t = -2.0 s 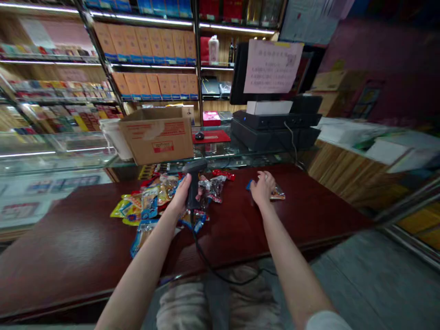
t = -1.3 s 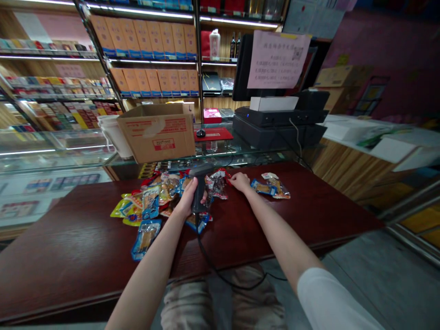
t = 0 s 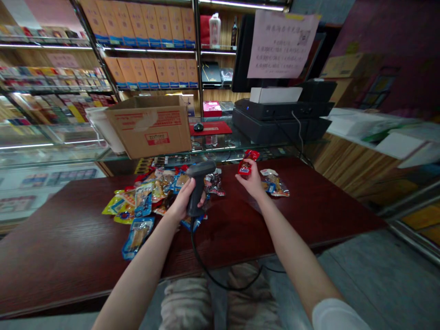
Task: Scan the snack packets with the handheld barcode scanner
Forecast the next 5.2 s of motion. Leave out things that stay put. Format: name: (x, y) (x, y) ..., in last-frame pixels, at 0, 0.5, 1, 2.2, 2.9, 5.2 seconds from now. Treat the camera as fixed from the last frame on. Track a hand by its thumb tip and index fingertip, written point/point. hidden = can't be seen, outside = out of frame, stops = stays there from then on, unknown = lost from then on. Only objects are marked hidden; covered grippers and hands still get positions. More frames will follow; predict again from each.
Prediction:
black handheld barcode scanner: (198, 182) (201, 184) (202, 185) (185, 177) (180, 176) (172, 175)
red snack packet: (247, 164) (242, 161) (245, 161) (270, 173) (263, 176) hidden
left hand: (196, 178)/(207, 183) (199, 180)/(212, 184) (200, 181)/(212, 184) (183, 172)/(195, 176) (179, 170)/(190, 174) (172, 168)/(181, 170)
right hand: (236, 174)/(243, 161) (233, 174)/(237, 165) (236, 174)/(242, 166) (262, 175)/(266, 174) (224, 183)/(226, 177) (250, 168)/(253, 162)

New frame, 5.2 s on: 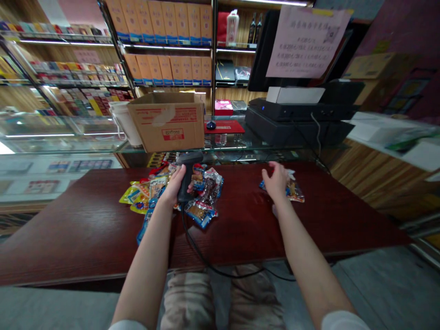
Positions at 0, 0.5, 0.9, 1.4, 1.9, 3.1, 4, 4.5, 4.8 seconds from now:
black handheld barcode scanner: (186, 171) (184, 170) (201, 178) (215, 183) (213, 181) hidden (179, 178) (195, 171) (203, 178)
clear packet of dark snack: (211, 186) (213, 187) (252, 182) (249, 181) (249, 181) (268, 185) stops
blue-edged tofu snack packet: hidden hidden hidden hidden hidden (196, 178) (213, 187) (223, 182) (242, 174)
left hand: (188, 163)/(195, 166) (184, 162)/(193, 166) (204, 170)/(209, 173) (215, 178)/(221, 183) (212, 176)/(221, 182) unknown
right hand: (263, 169)/(267, 163) (217, 179)/(221, 175) (254, 170)/(259, 165) (244, 174)/(248, 166) (244, 175)/(250, 165) (221, 180)/(225, 166) (207, 186)/(210, 176) (217, 185)/(225, 168) (242, 167)/(246, 164)

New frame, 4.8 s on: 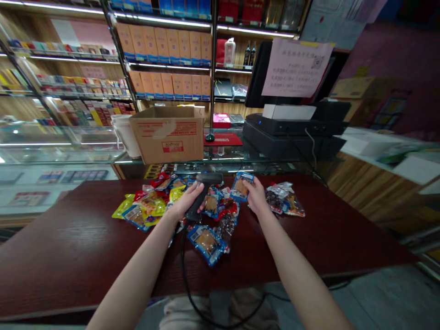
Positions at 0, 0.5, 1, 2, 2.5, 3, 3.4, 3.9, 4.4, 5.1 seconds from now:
black handheld barcode scanner: (202, 191) (211, 199) (213, 198) (186, 186) (191, 187) (205, 196) (205, 196) (207, 195) (198, 189) (185, 183)
blue-edged tofu snack packet: (241, 187) (245, 180) (245, 180) (256, 189) stops
red snack packet: (225, 209) (225, 209) (225, 209) (234, 202) (238, 184) (233, 186) (235, 186) (234, 187) (254, 179) (275, 190)
left hand: (206, 183)/(209, 185) (208, 190)/(220, 205) (213, 193)/(223, 204) (186, 175)/(191, 188) (189, 178)/(200, 188) (203, 189)/(215, 200) (203, 188)/(216, 200) (206, 192)/(215, 200) (195, 183)/(208, 190) (183, 173)/(194, 185)
right hand: (242, 180)/(245, 177) (251, 176)/(248, 170) (250, 176)/(247, 168) (231, 202)/(238, 195) (241, 189)/(249, 180) (233, 189)/(239, 180) (235, 191)/(240, 179) (235, 192)/(238, 180) (256, 185)/(263, 172) (236, 214)/(243, 214)

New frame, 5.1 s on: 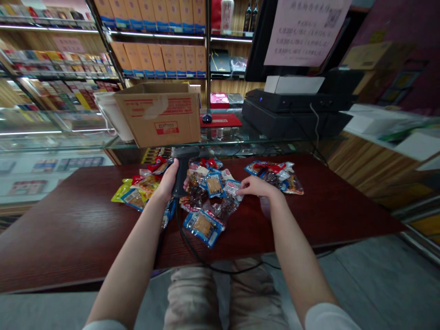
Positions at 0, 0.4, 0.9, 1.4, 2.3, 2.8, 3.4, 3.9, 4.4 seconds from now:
black handheld barcode scanner: (182, 166) (185, 166) (199, 176) (199, 174) (205, 183) (201, 178) stops
clear packet of dark snack: (228, 199) (238, 187) (251, 163) (277, 169) (278, 180) (255, 183) (246, 185) stops
left hand: (178, 155)/(191, 168) (181, 156)/(195, 170) (196, 168)/(209, 181) (196, 167)/(209, 180) (202, 174)/(217, 191) (197, 170)/(213, 186) (202, 173)/(213, 187) stops
right hand: (235, 195)/(242, 194) (244, 170)/(249, 170) (262, 155)/(269, 158) (276, 155)/(273, 154) (273, 154)/(267, 152) (251, 157)/(252, 167) (239, 171)/(240, 167) stops

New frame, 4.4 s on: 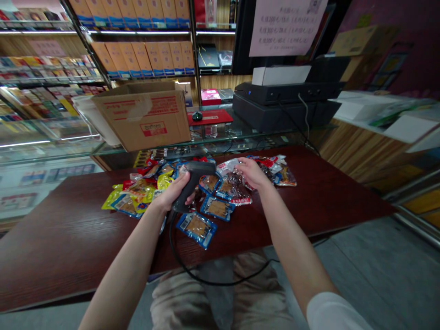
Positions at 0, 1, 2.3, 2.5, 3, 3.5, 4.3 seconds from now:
black handheld barcode scanner: (192, 179) (186, 174) (189, 175) (189, 175) (193, 178) (192, 177) (174, 171)
clear packet of dark snack: (235, 182) (269, 167) (253, 176) stops
blue-edged tofu snack packet: (225, 188) (225, 188) (230, 161) (228, 162) (220, 168) (219, 168) (260, 164)
left hand: (191, 172)/(202, 184) (182, 167)/(197, 177) (184, 168)/(200, 179) (184, 168)/(199, 179) (191, 172)/(205, 183) (190, 171)/(203, 179) (174, 159)/(183, 169)
right hand: (233, 167)/(232, 162) (261, 176)/(256, 170) (238, 157)/(243, 155) (236, 159)/(239, 156) (219, 171)/(222, 165) (221, 170)/(224, 165) (212, 190)/(216, 174)

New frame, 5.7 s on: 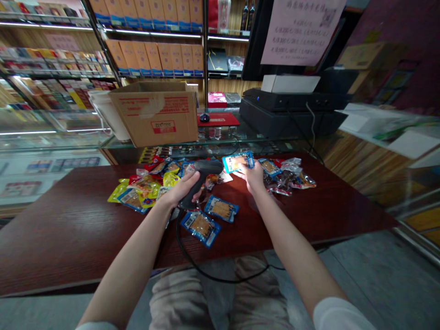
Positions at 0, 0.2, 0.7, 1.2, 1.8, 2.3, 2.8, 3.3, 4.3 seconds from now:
black handheld barcode scanner: (201, 177) (201, 176) (186, 169) (187, 168) (195, 171) (200, 174) (190, 169) (179, 164) (183, 167)
blue-edged tofu snack packet: (238, 163) (238, 163) (274, 168) (270, 170) stops
clear packet of orange-brown snack: hidden hidden (218, 177) (218, 176) (230, 174) (229, 173) (246, 162) (248, 163) (253, 164)
left hand: (202, 172)/(207, 181) (201, 171)/(208, 179) (187, 160)/(196, 170) (187, 159)/(192, 170) (193, 166)/(205, 174) (197, 168)/(210, 181) (188, 162)/(200, 171) (174, 154)/(191, 164) (179, 155)/(193, 166)
right hand: (238, 164)/(244, 161) (238, 164)/(245, 161) (270, 162)/(287, 155) (222, 183)/(228, 176) (244, 160)/(251, 157) (244, 159)/(250, 158) (268, 156)/(268, 156) (242, 168)/(238, 163) (227, 172)/(230, 163)

